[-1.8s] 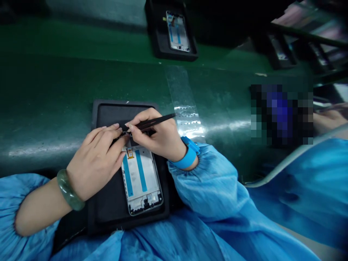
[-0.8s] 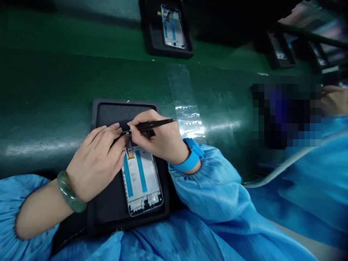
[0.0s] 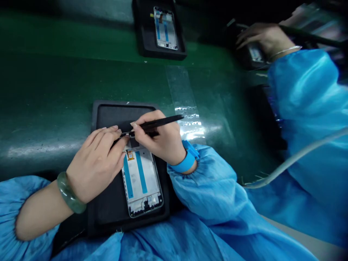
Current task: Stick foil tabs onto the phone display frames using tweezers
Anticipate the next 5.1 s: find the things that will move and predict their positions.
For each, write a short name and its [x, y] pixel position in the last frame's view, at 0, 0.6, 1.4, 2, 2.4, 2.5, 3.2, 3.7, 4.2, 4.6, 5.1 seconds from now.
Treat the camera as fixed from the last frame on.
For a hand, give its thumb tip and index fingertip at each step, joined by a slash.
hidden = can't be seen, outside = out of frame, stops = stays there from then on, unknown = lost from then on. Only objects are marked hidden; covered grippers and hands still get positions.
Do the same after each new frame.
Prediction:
black tweezers: [155, 124] [154, 123] [148, 120] [202, 112] [278, 133] [271, 141] [247, 136] [270, 155] [231, 153] [225, 150] [228, 148]
black tray with phone display frame: [129, 170] [129, 170] [129, 170] [129, 170] [124, 150] [98, 125] hidden hidden hidden hidden hidden
clear plastic sheet of foil tabs: [184, 112] [184, 112] [184, 112] [184, 112] [184, 112] [184, 112] [184, 112] [187, 121] [201, 127] [196, 137] [198, 135]
left hand: [123, 151]/[128, 136] [123, 151]/[129, 137] [122, 152]/[127, 138] [130, 151]/[134, 140] [165, 155]/[153, 152] [136, 129]/[126, 127] [177, 109]/[173, 93] [207, 162]/[208, 147] [207, 155]/[198, 151] [208, 152]/[195, 152] [202, 148]/[193, 148]
right hand: [134, 126]/[135, 125] [133, 128]/[134, 126] [129, 126]/[129, 126] [166, 114]/[168, 112] [245, 123]/[245, 122] [242, 130]/[244, 129] [231, 129]/[229, 132] [265, 148]/[249, 148] [214, 153]/[210, 152] [208, 150]/[205, 151] [213, 146]/[206, 152]

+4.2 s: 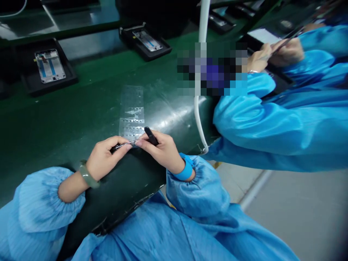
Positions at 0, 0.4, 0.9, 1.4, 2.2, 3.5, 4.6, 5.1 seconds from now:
black tweezers: [150, 136] [142, 135] [145, 133] [138, 139] [129, 156] [161, 140] [163, 129] [127, 135]
black tray with phone display frame: [46, 67] [46, 67] [46, 67] [46, 67] [46, 67] [46, 67] [46, 67] outside
clear plastic sheet of foil tabs: [132, 123] [130, 132] [131, 129] [128, 131] [127, 134] [119, 123] [125, 124] [121, 120]
small silver foil tab: hidden hidden hidden hidden hidden hidden [144, 141] [106, 149]
left hand: [130, 146]/[131, 145] [124, 145]/[126, 147] [121, 142]/[124, 144] [117, 147]/[121, 147] [117, 160]/[118, 156] [131, 162]/[134, 141] [143, 159]/[141, 138] [18, 102]/[11, 98]
right hand: [135, 141]/[136, 142] [125, 142]/[129, 143] [128, 137]/[132, 144] [124, 148]/[125, 147] [122, 162]/[116, 156] [145, 141]/[152, 142] [152, 127]/[155, 128] [116, 134]/[120, 134]

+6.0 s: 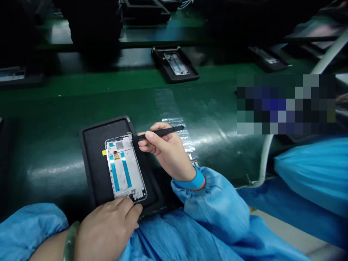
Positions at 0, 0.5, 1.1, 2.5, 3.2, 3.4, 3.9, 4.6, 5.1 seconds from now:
black tweezers: [159, 133] [137, 133] [144, 127] [143, 128] [147, 126] [146, 129] [141, 135] [141, 138] [136, 140]
small silver foil tab: [130, 136] [115, 144] [122, 137] [125, 141] hidden hidden hidden hidden hidden
left hand: [132, 225]/[141, 212] [116, 143]/[115, 149] [119, 156]/[121, 144] [118, 157]/[124, 148] [121, 155]/[125, 143] stops
right hand: [146, 133]/[152, 129] [125, 134]/[131, 133] [129, 130]/[137, 130] [128, 134]/[134, 132] [131, 128]/[135, 125] [130, 131]/[134, 128] [128, 137]/[129, 133] [128, 139]/[128, 136] [126, 139]/[124, 138]

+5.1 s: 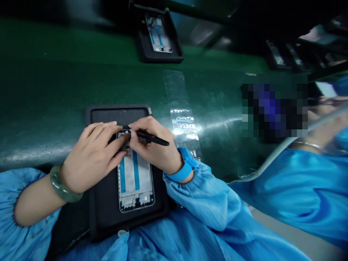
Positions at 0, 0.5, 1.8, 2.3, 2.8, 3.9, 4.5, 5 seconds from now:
black tweezers: [147, 136] [152, 136] [154, 135] [153, 133] stops
right hand: [133, 133]/[131, 132] [136, 133]/[137, 131] [134, 135]/[137, 131] [133, 133]/[137, 130] [134, 132]/[138, 129] [132, 132]/[136, 129] [133, 133]/[137, 131] [134, 131]/[138, 128]

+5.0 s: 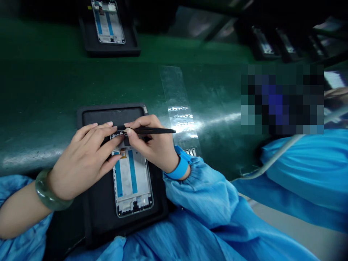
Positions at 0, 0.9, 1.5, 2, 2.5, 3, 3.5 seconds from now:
black tweezers: [147, 131] [143, 135] [139, 122] [148, 124] [149, 123] [140, 137] [162, 145]
right hand: [128, 132]/[132, 128] [125, 134]/[126, 132] [124, 125]/[125, 124] [130, 125]/[134, 125] [130, 126]/[132, 126] [127, 131]/[125, 133] [165, 141]/[150, 137]

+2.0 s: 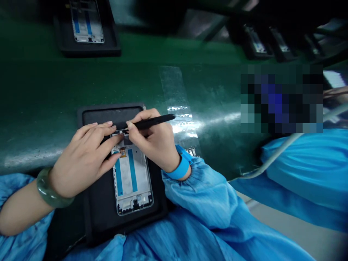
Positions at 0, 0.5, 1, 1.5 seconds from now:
black tweezers: [148, 123] [148, 122] [139, 136] [161, 144]
right hand: [130, 125]/[133, 124] [129, 125]/[132, 125] [127, 131]/[125, 133] [164, 140]/[150, 136]

